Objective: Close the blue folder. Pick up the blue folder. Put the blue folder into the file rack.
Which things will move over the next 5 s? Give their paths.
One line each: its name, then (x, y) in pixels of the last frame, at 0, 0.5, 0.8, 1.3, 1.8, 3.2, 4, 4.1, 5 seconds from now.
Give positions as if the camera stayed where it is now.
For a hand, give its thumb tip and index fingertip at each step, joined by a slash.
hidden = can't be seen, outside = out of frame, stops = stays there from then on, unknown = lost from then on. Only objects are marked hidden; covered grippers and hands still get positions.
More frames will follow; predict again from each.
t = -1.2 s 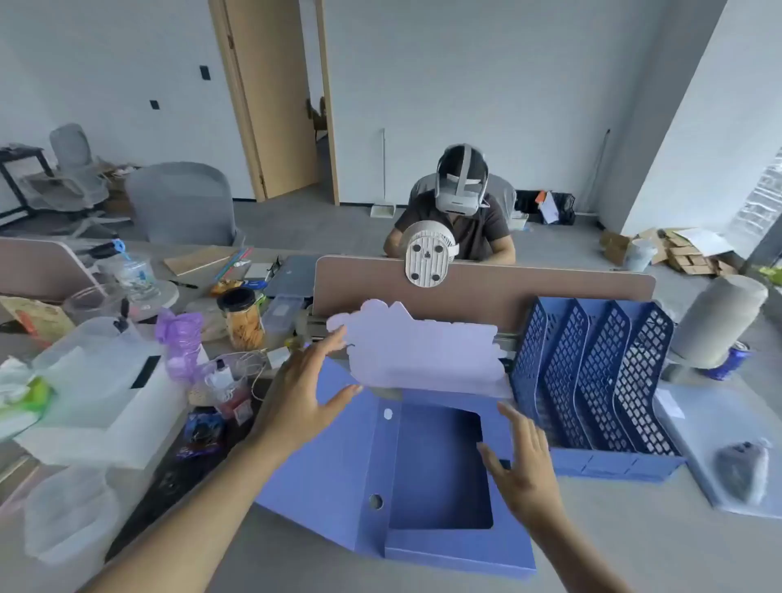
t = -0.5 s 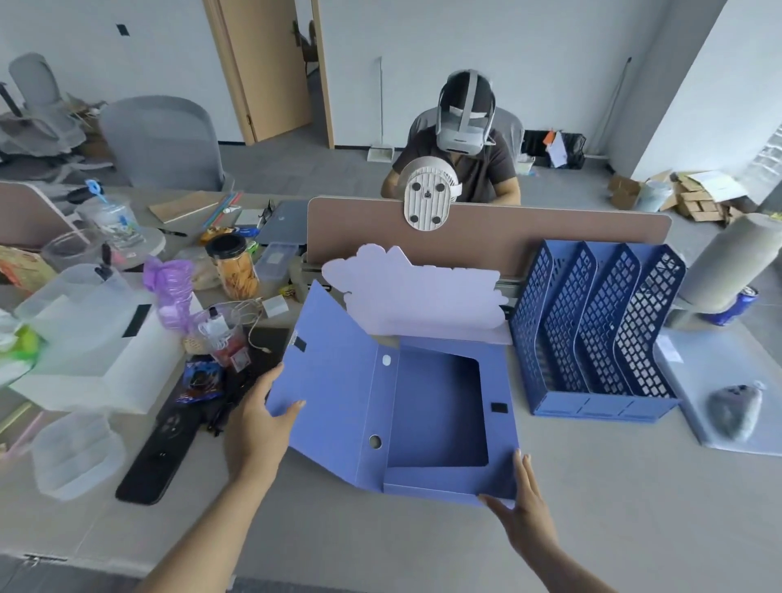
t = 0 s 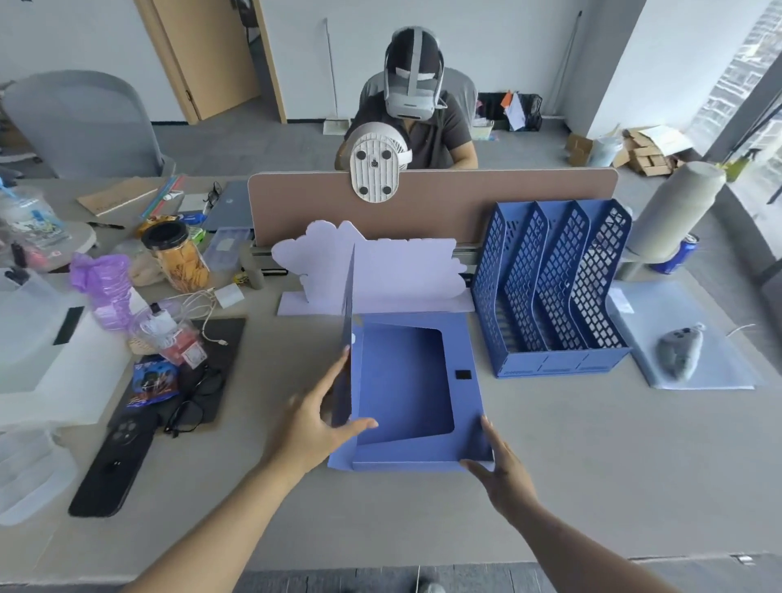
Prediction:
blue box folder: (403, 389) (417, 372) (424, 375) (429, 385) (428, 385) (416, 389) (547, 264) (588, 263) (596, 240)
left hand: (373, 423)/(345, 349) (438, 454)/(421, 382) (446, 454)/(429, 391) (425, 450)/(389, 379) (426, 450)/(390, 379) (396, 421)/(357, 376) (487, 304)/(459, 229) (528, 295)/(502, 211) (573, 255)/(562, 169)
right hand: (465, 463)/(483, 420) (471, 405)/(463, 385) (468, 447)/(485, 401) (477, 458)/(494, 418) (480, 461)/(491, 421) (457, 414)/(479, 366) (611, 287)/(670, 235) (670, 291)/(736, 230) (598, 285)/(667, 229)

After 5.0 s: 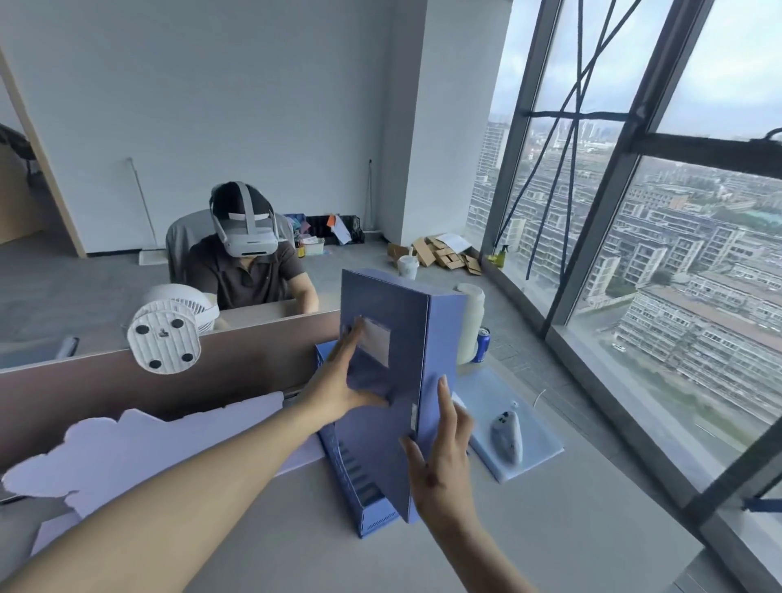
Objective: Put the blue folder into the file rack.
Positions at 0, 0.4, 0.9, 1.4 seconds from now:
blue box folder: (397, 389) (382, 375) (366, 375) (369, 402)
left hand: (386, 399)/(356, 320) (373, 403)/(346, 322) (361, 413)/(336, 337) (371, 453)/(344, 375)
right hand: (410, 435)/(441, 381) (381, 436)/(404, 392) (360, 452)/(391, 404) (363, 506)/(393, 445)

